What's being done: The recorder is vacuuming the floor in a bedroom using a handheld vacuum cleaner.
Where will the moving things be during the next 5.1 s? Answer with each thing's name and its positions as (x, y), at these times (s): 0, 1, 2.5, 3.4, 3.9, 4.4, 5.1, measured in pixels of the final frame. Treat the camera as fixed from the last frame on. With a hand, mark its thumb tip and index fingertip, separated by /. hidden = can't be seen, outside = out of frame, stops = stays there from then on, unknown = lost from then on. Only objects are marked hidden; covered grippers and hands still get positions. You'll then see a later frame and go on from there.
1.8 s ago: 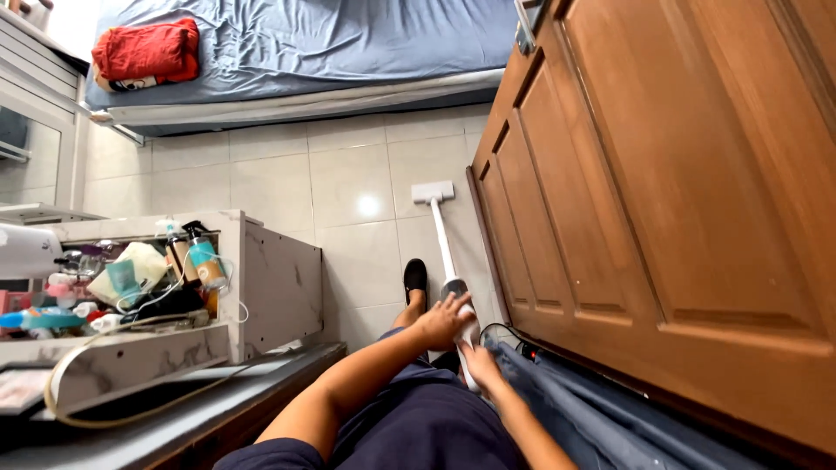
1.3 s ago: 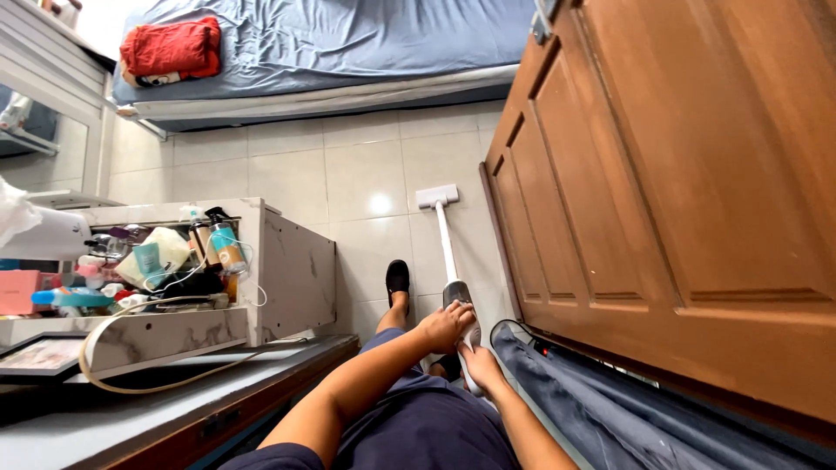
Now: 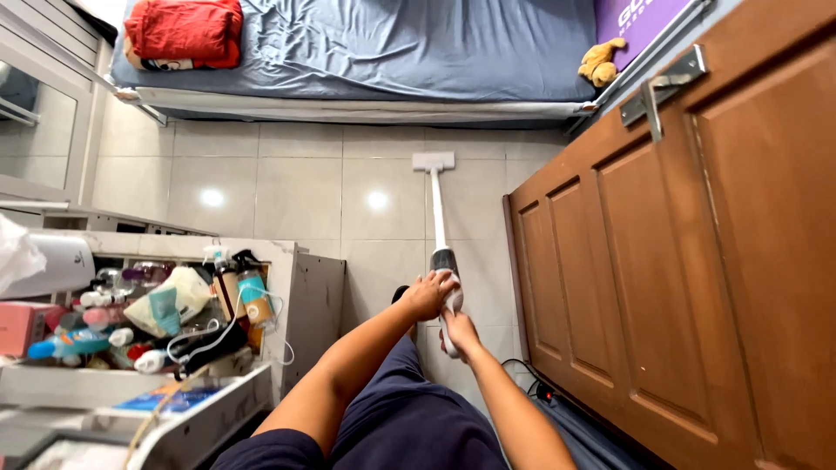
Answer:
white stick vacuum cleaner: (440, 242) (453, 384) (442, 277) (448, 335) (416, 233) (397, 194) (427, 339)
left hand: (438, 306)/(457, 285) outside/(487, 436) (446, 352)/(472, 317) (457, 415)/(480, 376) (424, 307)/(449, 272) (401, 265)/(426, 233) (437, 421)/(459, 386)
right hand: (444, 304)/(439, 320) (466, 451)/(460, 461) (456, 338)/(450, 352) (464, 396)/(459, 410) (433, 291)/(427, 308) (408, 248)/(403, 263) (446, 408)/(439, 423)

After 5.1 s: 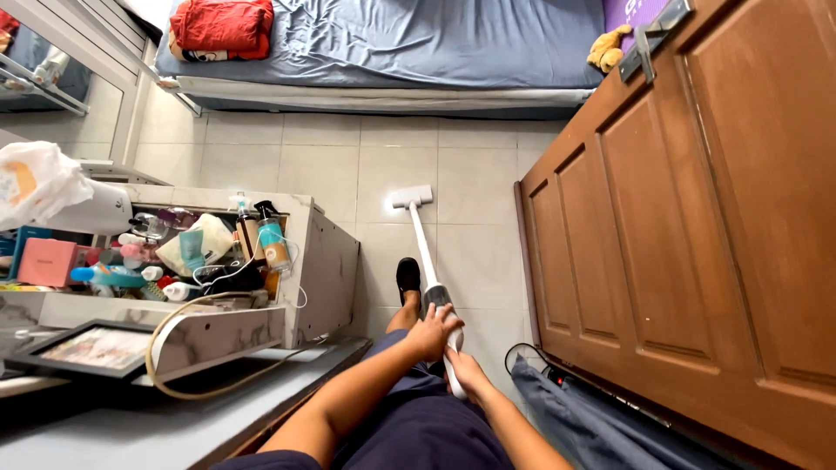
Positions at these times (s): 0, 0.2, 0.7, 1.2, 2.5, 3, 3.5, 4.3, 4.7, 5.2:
white stick vacuum cleaner: (431, 279) (432, 289) (418, 220) (397, 139) (428, 240) (379, 169) (396, 168) (397, 139) (379, 89) (355, 42)
left hand: (439, 355)/(461, 323) (443, 363)/(464, 334) (430, 285)/(450, 256) (407, 201)/(425, 173) (462, 305)/(464, 267) (409, 227)/(409, 197) (424, 230)/(438, 199) (436, 197)/(435, 162) (431, 135)/(419, 107) (412, 75)/(393, 50)
right hand: (448, 345)/(441, 361) (446, 357)/(440, 374) (435, 276)/(431, 292) (411, 189)/(407, 204) (457, 290)/(461, 310) (402, 214)/(412, 231) (427, 217)/(428, 234) (428, 183)/(441, 201) (420, 114)/(436, 128) (405, 52)/(424, 58)

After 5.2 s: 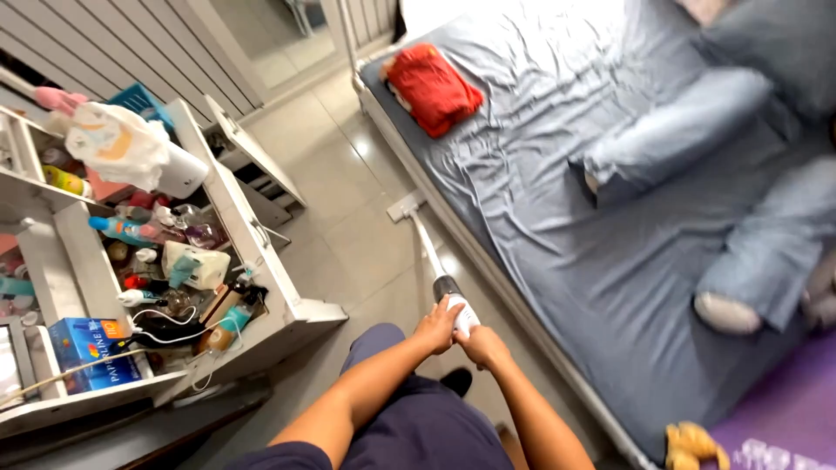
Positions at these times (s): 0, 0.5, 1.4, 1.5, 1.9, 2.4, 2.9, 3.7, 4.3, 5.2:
white stick vacuum cleaner: (439, 270) (390, 191) (328, 76) (327, 64) (322, 33) (325, 47) (298, 44) (268, 66) (247, 50) (312, 94)
left hand: (451, 339)/(463, 303) (413, 249)/(418, 220) (345, 121)/(362, 97) (342, 109)/(359, 86) (345, 70)/(354, 51) (352, 77)/(359, 59) (330, 75)/(332, 60) (305, 84)/(289, 64) (293, 69)/(274, 54) (359, 128)/(352, 107)
right hand: (454, 332)/(467, 348) (411, 239)/(427, 256) (351, 107)/(348, 120) (349, 94)/(348, 108) (346, 60)/(346, 74) (354, 71)/(354, 86) (324, 66)/(328, 82) (321, 96)/(323, 101) (293, 65)/(305, 72) (346, 110)/(366, 123)

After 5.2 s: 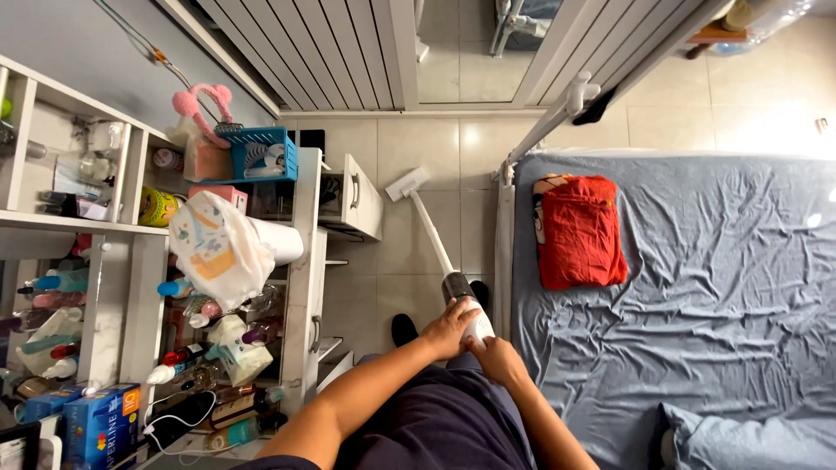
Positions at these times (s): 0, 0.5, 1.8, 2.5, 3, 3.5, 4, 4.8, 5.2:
white stick vacuum cleaner: (447, 266) (433, 306) (496, 407) (474, 271) (464, 328) (455, 440) (424, 387) (393, 357) (397, 468)
left hand: (470, 346)/(479, 308) (446, 390)/(466, 358) outside/(521, 457) (469, 328)/(488, 308) (460, 390)/(481, 371) outside (424, 457)/(442, 436) (390, 425)/(412, 406) outside
right hand: (469, 337)/(480, 355) (445, 384)/(443, 404) outside (474, 332)/(465, 346) (462, 395)/(453, 409) outside (425, 462)/outside (390, 430)/(384, 443) outside

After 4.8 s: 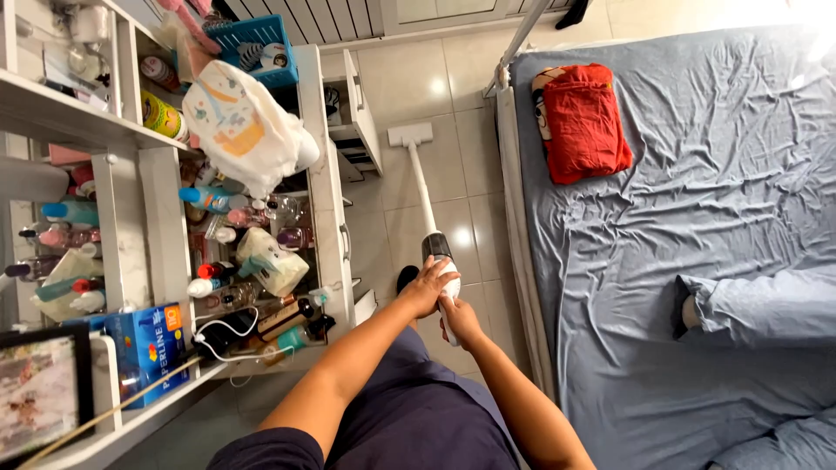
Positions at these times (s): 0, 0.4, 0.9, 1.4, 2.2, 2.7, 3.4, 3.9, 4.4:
white stick vacuum cleaner: (431, 228) (454, 332) (453, 397) (414, 328) (438, 433) (454, 436) (451, 286) (479, 347) (513, 373)
left hand: (439, 297)/(458, 274) (466, 402)/(482, 377) outside/(477, 451) (423, 400)/(437, 371) outside outside (435, 363)/(465, 337) (467, 429)/(496, 403) (507, 463)/(536, 429)
right hand: (442, 292)/(438, 309) (469, 407)/(465, 422) outside (421, 404)/(426, 421) outside outside (444, 355)/(435, 366) (476, 428)/(464, 436) (514, 446)/(504, 456)

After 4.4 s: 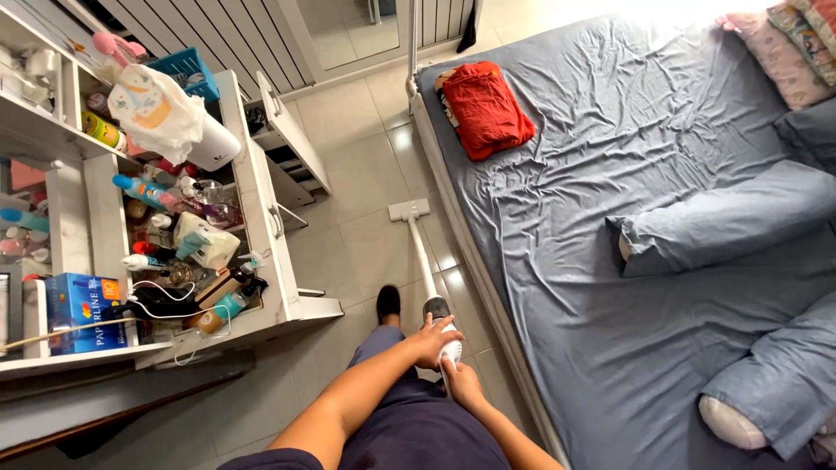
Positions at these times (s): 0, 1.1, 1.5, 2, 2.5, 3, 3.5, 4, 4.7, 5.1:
white stick vacuum cleaner: (431, 290) (387, 116) (416, 160) (416, 143) (377, 60) (387, 67) (426, 150) (418, 180) (357, 134) (383, 191)
left hand: (439, 373)/(463, 337) (401, 177)/(417, 151) (441, 223)/(454, 196) (438, 205)/(453, 177) (397, 114)/(411, 92) (405, 123)/(420, 99) (453, 213)/(454, 173) (440, 236)/(445, 204) (371, 186)/(379, 160) (403, 249)/(410, 221)
right hand: (444, 357)/(441, 374) (399, 155)/(399, 173) (438, 206)/(437, 225) (437, 191)/(435, 208) (393, 88)/(392, 106) (402, 100)/(401, 118) (448, 194)/(446, 211) (438, 236)/(439, 255) (368, 176)/(366, 193) (401, 239)/(399, 256)

